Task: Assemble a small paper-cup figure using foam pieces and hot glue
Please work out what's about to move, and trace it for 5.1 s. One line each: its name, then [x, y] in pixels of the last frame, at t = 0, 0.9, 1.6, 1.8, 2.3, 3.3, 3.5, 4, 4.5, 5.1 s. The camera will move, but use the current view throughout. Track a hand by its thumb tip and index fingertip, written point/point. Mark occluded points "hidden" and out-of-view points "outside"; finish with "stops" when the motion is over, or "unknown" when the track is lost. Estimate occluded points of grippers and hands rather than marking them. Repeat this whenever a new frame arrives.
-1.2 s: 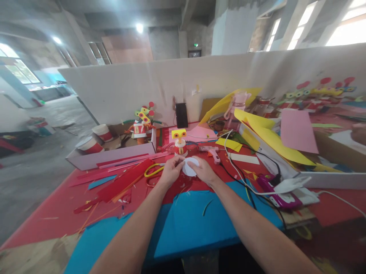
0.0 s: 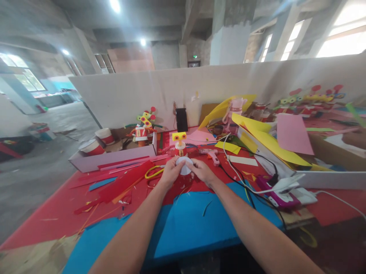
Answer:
white and brown cardboard disc: [185, 165] [187, 164] [187, 163] [186, 165] [186, 168] [188, 159] [189, 160] [185, 158] [188, 161] [182, 162]
left hand: [187, 161]/[185, 163] [187, 163]/[186, 161] [183, 161]/[183, 159] [185, 162]/[186, 162] [189, 167]/[182, 168] [187, 157]/[189, 163] [188, 158]/[190, 163] [182, 156]/[183, 161] [184, 158]/[186, 162] [179, 156]/[182, 157]
right hand: [184, 165]/[185, 167] [190, 160]/[191, 167] [191, 160]/[191, 166] [189, 161]/[191, 168] [188, 164]/[187, 169] [189, 160]/[190, 159] [190, 160]/[190, 160] [197, 157]/[197, 158] [185, 164]/[186, 161] [186, 166]/[185, 163]

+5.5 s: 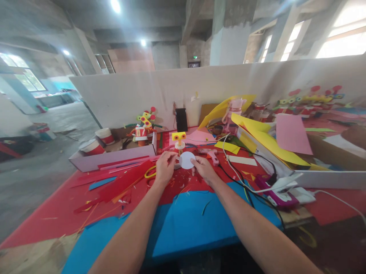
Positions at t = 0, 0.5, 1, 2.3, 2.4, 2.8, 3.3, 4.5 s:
left hand: [178, 157]/[181, 155] [183, 161]/[185, 160] [184, 162]/[184, 164] [184, 162]/[186, 158] [184, 162]/[187, 159] [185, 161]/[187, 161] [186, 160]/[188, 156] [181, 156]/[182, 159]

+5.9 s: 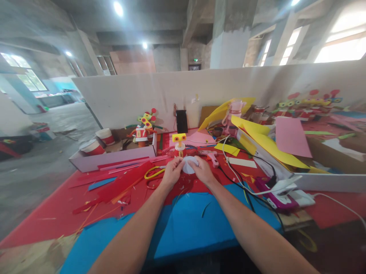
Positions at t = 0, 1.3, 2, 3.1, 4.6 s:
white and brown cardboard disc: [190, 165] [188, 159] [189, 161] [185, 161] [185, 159]
right hand: [188, 161]/[191, 164] [189, 162]/[187, 166] [190, 164]/[189, 167] [196, 156]/[196, 156] [187, 164]/[186, 169]

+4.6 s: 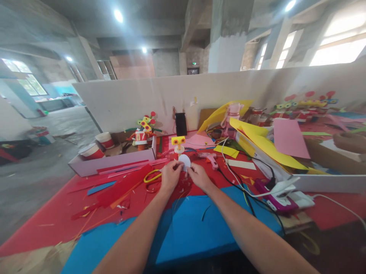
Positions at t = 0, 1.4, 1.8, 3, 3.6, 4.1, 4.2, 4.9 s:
left hand: [182, 165]/[184, 165] [185, 164]/[184, 164] [184, 165]/[184, 165] [179, 160]/[179, 159] [185, 165]/[185, 166] stops
right hand: [186, 167]/[186, 172] [186, 166]/[185, 172] [185, 166]/[184, 171] [189, 161]/[188, 163] [188, 163]/[188, 165] stops

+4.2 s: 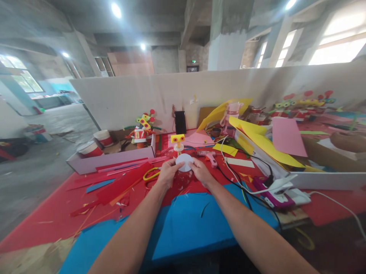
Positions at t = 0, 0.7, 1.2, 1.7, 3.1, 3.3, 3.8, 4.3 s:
right hand: [187, 161]/[185, 163] [186, 164]/[186, 165] [193, 158]/[192, 158] [189, 161]/[186, 163] [196, 155]/[196, 158] [197, 153]/[193, 160] [189, 160]/[191, 162] [189, 162]/[189, 162]

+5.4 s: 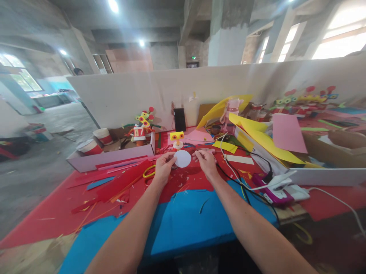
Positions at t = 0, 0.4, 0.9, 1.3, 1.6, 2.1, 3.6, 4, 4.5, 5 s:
left hand: [179, 157]/[178, 154] [183, 158]/[182, 155] [185, 162]/[186, 155] [184, 163]/[185, 155] [182, 161]/[183, 153] [185, 160]/[183, 157] stops
right hand: [194, 151]/[192, 157] [185, 161]/[186, 162] [186, 158]/[188, 161] [187, 160]/[187, 162] [188, 162]/[185, 161] [185, 161]/[185, 160] [187, 157]/[188, 160] [184, 163]/[185, 160] [188, 155]/[186, 161] [186, 164]/[183, 161]

